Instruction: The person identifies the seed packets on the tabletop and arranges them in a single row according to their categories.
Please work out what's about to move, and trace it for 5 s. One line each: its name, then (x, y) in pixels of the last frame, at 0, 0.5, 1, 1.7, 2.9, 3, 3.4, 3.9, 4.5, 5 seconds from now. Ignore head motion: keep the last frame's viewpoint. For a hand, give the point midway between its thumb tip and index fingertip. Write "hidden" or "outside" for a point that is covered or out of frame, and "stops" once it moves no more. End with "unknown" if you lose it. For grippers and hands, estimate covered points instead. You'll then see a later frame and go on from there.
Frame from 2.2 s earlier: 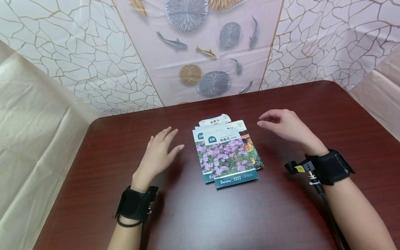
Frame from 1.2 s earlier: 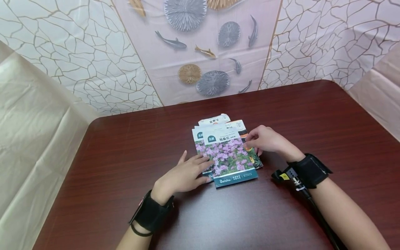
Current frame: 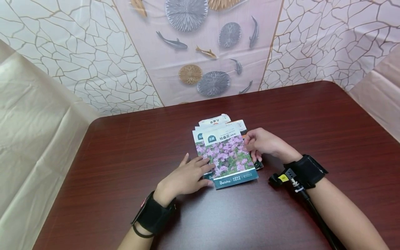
purple flower seed packet: (229, 155) (228, 150) (222, 142) (219, 139) (173, 132) (169, 133) (155, 136) (143, 141) (136, 149) (129, 152)
left hand: (218, 173) (211, 166) (208, 158) (205, 152) (163, 142) (159, 142) (146, 143) (135, 147) (123, 152) (115, 157)
right hand: (247, 148) (248, 143) (245, 139) (242, 140) (246, 132) (245, 133) (242, 136) (234, 144) (230, 151) (229, 153)

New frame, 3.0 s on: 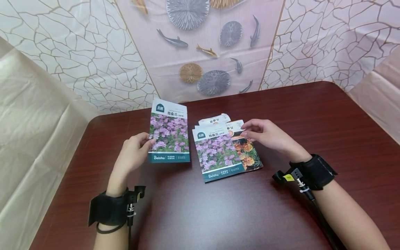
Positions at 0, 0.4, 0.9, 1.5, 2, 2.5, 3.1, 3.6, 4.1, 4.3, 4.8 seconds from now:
purple flower seed packet: (169, 132) (155, 135) (143, 139) (135, 147) (128, 150) (124, 150) stops
left hand: (159, 141) (146, 142) (135, 146) (122, 151) (114, 156) (110, 157) (109, 159) (109, 159) (112, 153) (114, 149) (120, 142)
right hand: (246, 132) (242, 136) (234, 143) (230, 151) (229, 152) (225, 160) (223, 166) unknown

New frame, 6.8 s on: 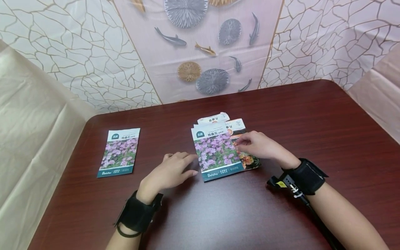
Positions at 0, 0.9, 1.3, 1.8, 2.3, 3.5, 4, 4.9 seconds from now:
purple flower seed packet: (216, 151) (216, 151) (216, 151) (216, 151) (216, 151) (211, 138) (210, 136) (208, 136)
left hand: (202, 165) (207, 174) (207, 175) (207, 176) (207, 176) (197, 155) (197, 152) (196, 150)

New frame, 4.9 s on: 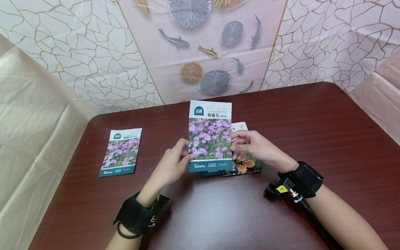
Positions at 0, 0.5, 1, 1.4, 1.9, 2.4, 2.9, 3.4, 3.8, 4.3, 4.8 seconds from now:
purple flower seed packet: (210, 136) (208, 135) (203, 134) (196, 131) (180, 130) (171, 133) (169, 135) (167, 137) (165, 139) (164, 144) (163, 146)
left hand: (198, 150) (196, 149) (192, 148) (185, 145) (170, 142) (162, 142) (159, 143) (157, 143) (154, 145) (152, 151) (152, 156)
right hand: (234, 143) (233, 142) (234, 141) (233, 142) (230, 148) (228, 151) (225, 154) (223, 156) (215, 158) (206, 162) (201, 174)

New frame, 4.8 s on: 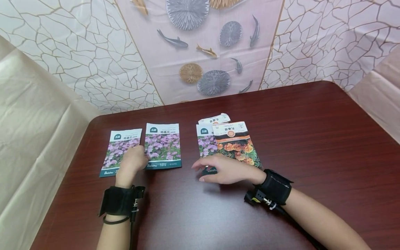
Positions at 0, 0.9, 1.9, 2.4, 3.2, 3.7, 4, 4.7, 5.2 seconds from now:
left hand: (151, 156) (176, 155) (169, 154) (170, 152) (186, 146) (201, 150) (205, 155) (207, 158) (209, 158)
right hand: (201, 173) (197, 192) (197, 197) (202, 184) (211, 166) (216, 155) (218, 155) (221, 161) (222, 161)

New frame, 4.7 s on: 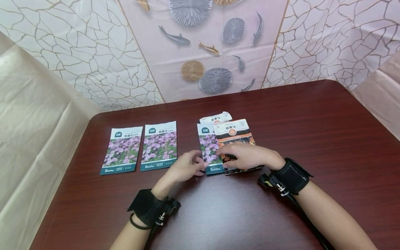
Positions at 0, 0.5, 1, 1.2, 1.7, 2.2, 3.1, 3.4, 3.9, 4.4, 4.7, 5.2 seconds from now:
purple flower seed packet: (210, 148) (210, 148) (210, 148) (210, 148) (211, 147) (211, 146) (203, 144) (197, 133) (200, 124) (202, 122) (199, 123) (189, 128)
left hand: (209, 157) (210, 157) (211, 158) (212, 158) (211, 159) (208, 156) (190, 150) (183, 145) (186, 142) (188, 142) (185, 141) (177, 142)
right hand: (223, 160) (223, 160) (224, 160) (223, 160) (224, 160) (223, 155) (223, 156) (223, 147) (227, 145) (231, 143) (226, 143) (221, 145)

